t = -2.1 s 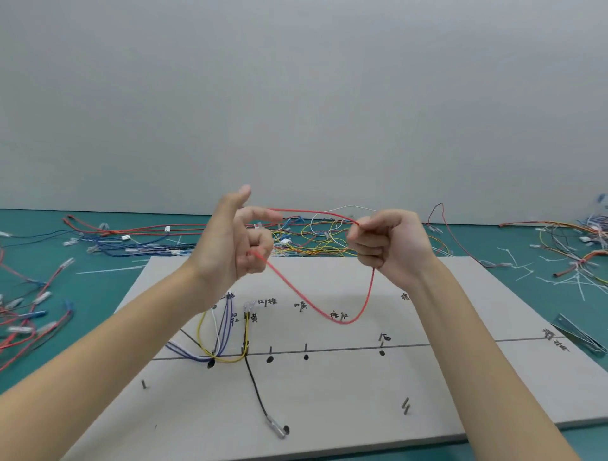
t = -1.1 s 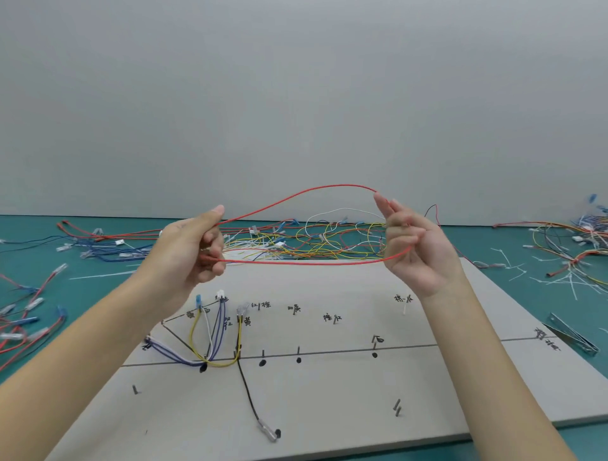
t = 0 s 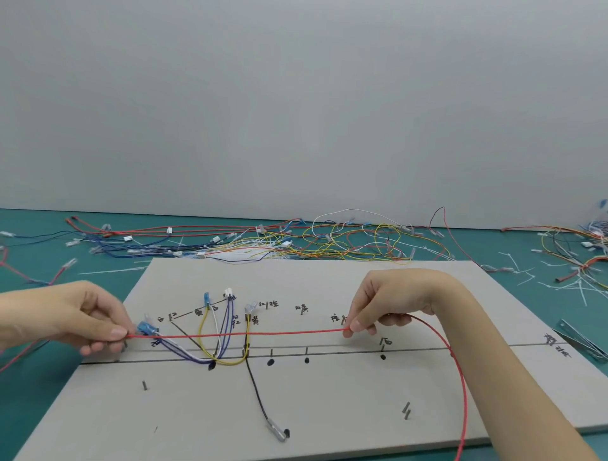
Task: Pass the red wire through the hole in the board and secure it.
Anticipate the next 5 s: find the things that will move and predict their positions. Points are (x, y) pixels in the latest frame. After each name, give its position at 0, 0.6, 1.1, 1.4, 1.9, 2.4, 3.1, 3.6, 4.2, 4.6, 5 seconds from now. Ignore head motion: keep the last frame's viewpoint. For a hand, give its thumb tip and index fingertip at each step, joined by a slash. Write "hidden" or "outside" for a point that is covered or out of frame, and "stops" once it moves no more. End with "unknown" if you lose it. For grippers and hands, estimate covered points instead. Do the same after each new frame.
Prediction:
red wire with blue connector: (318, 332) (318, 348) (315, 335) (315, 347) (315, 371) (317, 363) stops
left hand: (110, 346)/(117, 342) (106, 351)/(107, 344) (109, 356)/(97, 349) (109, 351)/(121, 341) (156, 319)/(148, 312) (278, 361)/(283, 363) (275, 360)/(297, 363) stops
right hand: (351, 329)/(345, 334) (344, 348)/(341, 348) (341, 333)/(339, 336) (347, 338)/(338, 343) (348, 365)/(345, 371) (366, 360)/(371, 364) (432, 349)/(430, 350) (448, 348)/(434, 350) (452, 349)/(440, 352) (448, 334)/(443, 334) (451, 343)/(438, 340)

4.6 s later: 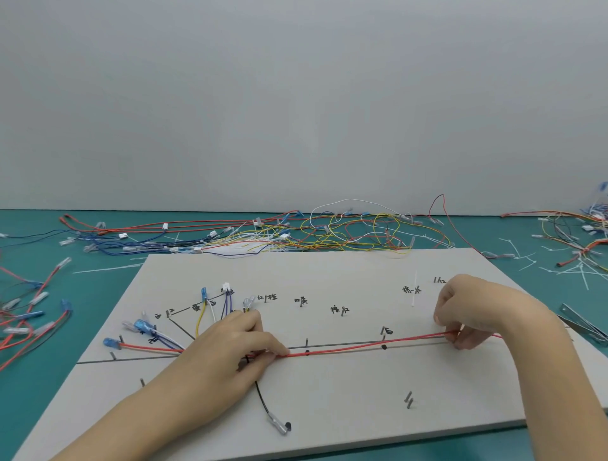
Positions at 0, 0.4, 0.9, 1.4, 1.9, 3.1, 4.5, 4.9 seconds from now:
right hand: (450, 322)/(444, 323) (453, 332)/(440, 328) (451, 339)/(434, 310) (456, 325)/(431, 314) (453, 298)/(449, 259) (472, 286)/(459, 286) (440, 276)/(438, 283) (441, 286)/(432, 288)

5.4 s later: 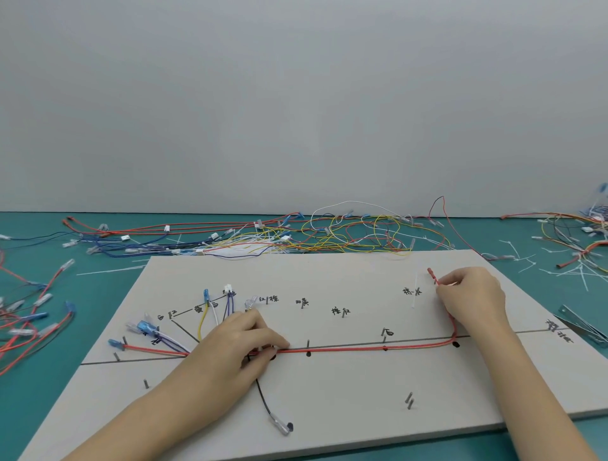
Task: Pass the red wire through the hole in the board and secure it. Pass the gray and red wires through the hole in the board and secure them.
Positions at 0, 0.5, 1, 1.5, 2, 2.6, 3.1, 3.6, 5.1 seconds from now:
tangled gray and red wires: (29, 337) (29, 337) (29, 337) (29, 337) (29, 337) (29, 337) (35, 295) (57, 320) (131, 266)
left hand: (276, 348)/(294, 349) (275, 348)/(293, 349) (277, 350)/(294, 349) (280, 355)/(293, 346) (263, 325)/(273, 324) (137, 278)/(133, 270) (68, 324)/(62, 325) (212, 273)/(213, 263) (150, 263)/(137, 257)
right hand: (449, 289)/(437, 285) (449, 293)/(437, 291) (441, 287)/(440, 276) (440, 286)/(432, 273) (439, 287)/(437, 273) (435, 288)/(437, 277) (437, 289)/(438, 277) (335, 277)/(322, 271) (350, 212)/(342, 217)

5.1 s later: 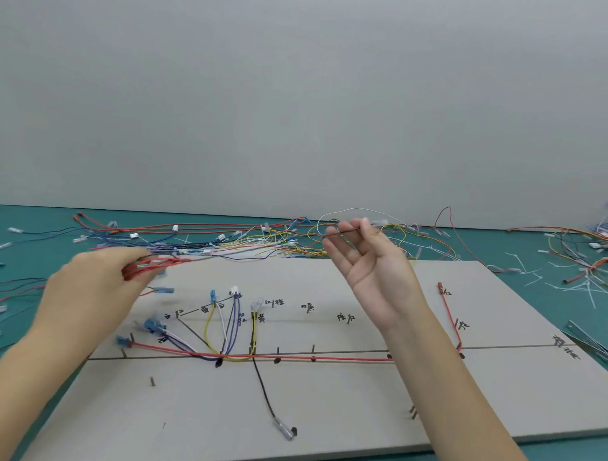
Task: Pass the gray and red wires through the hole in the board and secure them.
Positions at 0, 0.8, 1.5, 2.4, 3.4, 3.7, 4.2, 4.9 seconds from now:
tangled gray and red wires: (161, 264) (200, 281) (188, 287) (222, 291) (218, 284) (212, 284) (192, 282) (224, 304)
left hand: (160, 261)/(147, 255) (190, 270)/(195, 270) (115, 222)/(130, 233) (226, 307)/(226, 296) (214, 267)/(220, 267) (192, 261)/(206, 259) (163, 257)/(173, 254) (203, 326)/(234, 287)
right hand: (360, 219)/(352, 223) (217, 325)/(218, 326) (248, 311)/(236, 313) (246, 303)/(232, 305) (241, 308)/(222, 308) (239, 307)/(219, 309) (248, 301)/(232, 295) (248, 292)/(235, 292)

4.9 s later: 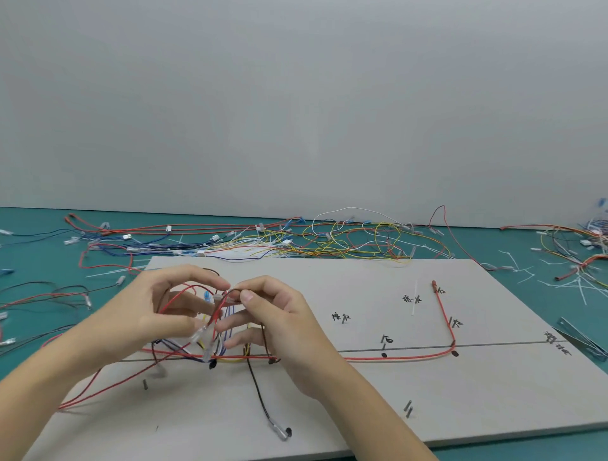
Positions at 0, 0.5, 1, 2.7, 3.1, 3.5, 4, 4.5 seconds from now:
tangled gray and red wires: (211, 306) (208, 303) (198, 310) (137, 268) (143, 281) (169, 304) (170, 305) (189, 301)
left hand: (197, 328)/(228, 288) (230, 319)/(229, 303) (202, 317)/(171, 318) unknown
right hand: (242, 293)/(228, 293) (249, 282)/(241, 284) (201, 321)/(208, 297) (385, 233)/(380, 233) (405, 230)/(400, 236) (217, 295)/(237, 326) (149, 327)/(166, 343) (192, 313)/(202, 341)

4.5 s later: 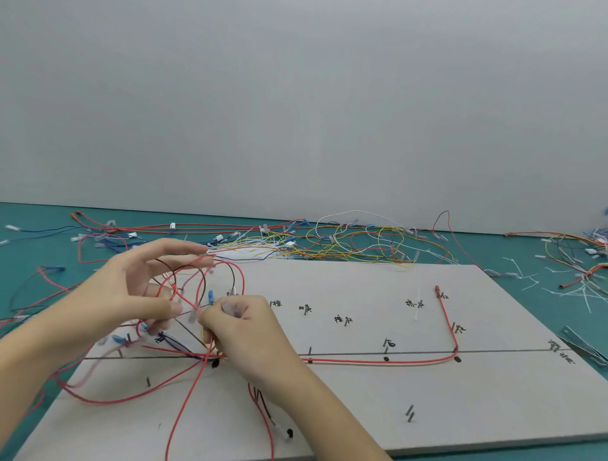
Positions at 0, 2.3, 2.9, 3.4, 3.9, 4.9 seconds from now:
tangled gray and red wires: (194, 299) hidden (226, 271) (268, 264) (286, 263) (195, 300)

